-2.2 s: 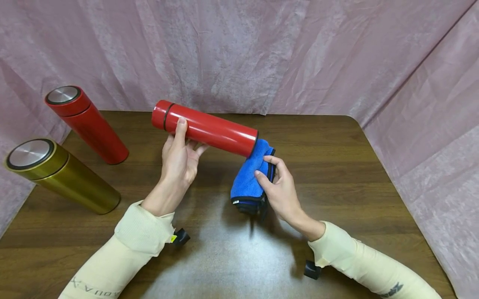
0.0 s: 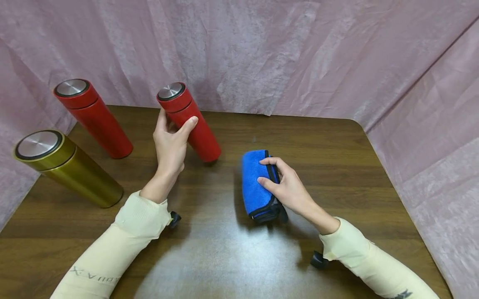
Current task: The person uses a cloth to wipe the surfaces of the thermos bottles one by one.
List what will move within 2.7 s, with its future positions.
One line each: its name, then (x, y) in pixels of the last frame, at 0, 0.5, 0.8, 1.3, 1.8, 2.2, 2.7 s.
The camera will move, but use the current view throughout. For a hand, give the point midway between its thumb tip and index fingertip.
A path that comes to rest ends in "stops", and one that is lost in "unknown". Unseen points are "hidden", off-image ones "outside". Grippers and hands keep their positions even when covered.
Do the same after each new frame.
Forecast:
red thermos bottle: (192, 125) (196, 115) (199, 114) stops
blue cloth with black trim: (260, 185) (275, 176) (279, 174) (282, 171) (282, 171) (275, 171) (277, 171)
left hand: (185, 108) (193, 97) (197, 98) (197, 104) (140, 111) (104, 116) (91, 115)
right hand: (257, 171) (273, 163) (279, 160) (281, 157) (281, 157) (274, 158) (276, 157)

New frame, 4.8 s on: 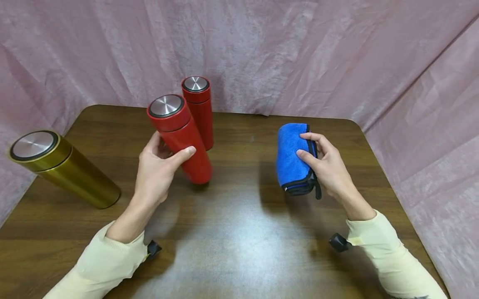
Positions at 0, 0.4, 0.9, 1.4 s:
red thermos bottle: (183, 141) (220, 153) (252, 166) (253, 168)
blue cloth with black trim: (296, 159) (303, 156) (313, 157) (317, 159)
left hand: (186, 137) (221, 148) (251, 159) (251, 163)
right hand: (296, 143) (302, 138) (311, 139) (316, 140)

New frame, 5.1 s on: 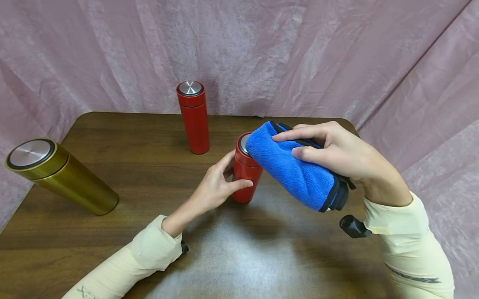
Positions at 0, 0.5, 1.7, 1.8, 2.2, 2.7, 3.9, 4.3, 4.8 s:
blue cloth with black trim: (295, 167) (277, 153) (287, 124) (282, 132) (275, 148) (272, 165) (275, 186) (288, 160) (279, 152)
right hand: (280, 145) (263, 133) (288, 116) (284, 124) (274, 142) (266, 157) (267, 165) (282, 141) (277, 140)

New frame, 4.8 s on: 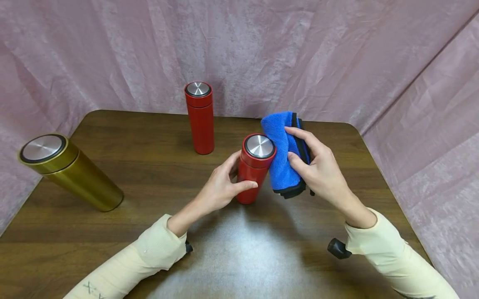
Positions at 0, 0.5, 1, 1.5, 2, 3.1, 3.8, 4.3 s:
red thermos bottle: (254, 170) (254, 170) (254, 169) (247, 159) (245, 153) stops
blue cloth with black trim: (285, 154) (272, 184) (268, 198) (275, 182) (284, 135) (262, 175) (266, 195) (265, 156)
left hand: (251, 167) (251, 167) (251, 165) (247, 150) (244, 143) stops
right hand: (283, 142) (269, 168) (264, 178) (270, 168) (283, 125) (263, 169) (265, 183) (265, 144)

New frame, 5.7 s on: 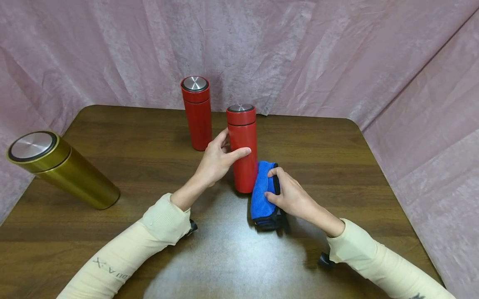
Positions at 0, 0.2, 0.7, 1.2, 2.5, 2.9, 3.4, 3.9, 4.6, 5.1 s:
red thermos bottle: (243, 149) (244, 148) (241, 146) (241, 145) (241, 145) (238, 146) (230, 141) (210, 138) (199, 141) (199, 140)
blue cloth with black trim: (266, 196) (269, 201) (267, 190) (254, 189) (257, 190) (253, 206) (261, 215) (274, 198) (259, 177) (261, 165)
left hand: (242, 137) (242, 137) (241, 136) (240, 137) (241, 138) (238, 137) (227, 132) (201, 131) (186, 132) (186, 130)
right hand: (265, 185) (266, 189) (262, 180) (248, 180) (249, 173) (245, 189) (252, 200) (271, 182) (265, 170) (265, 155)

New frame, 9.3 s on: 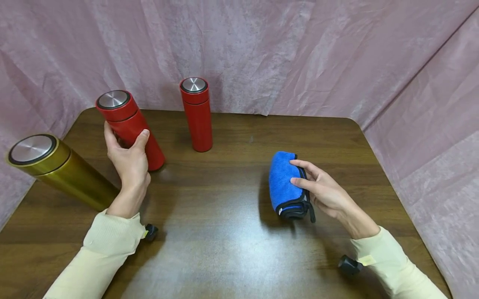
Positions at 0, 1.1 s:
blue cloth with black trim: (287, 184) (281, 174)
left hand: (130, 121) (126, 131)

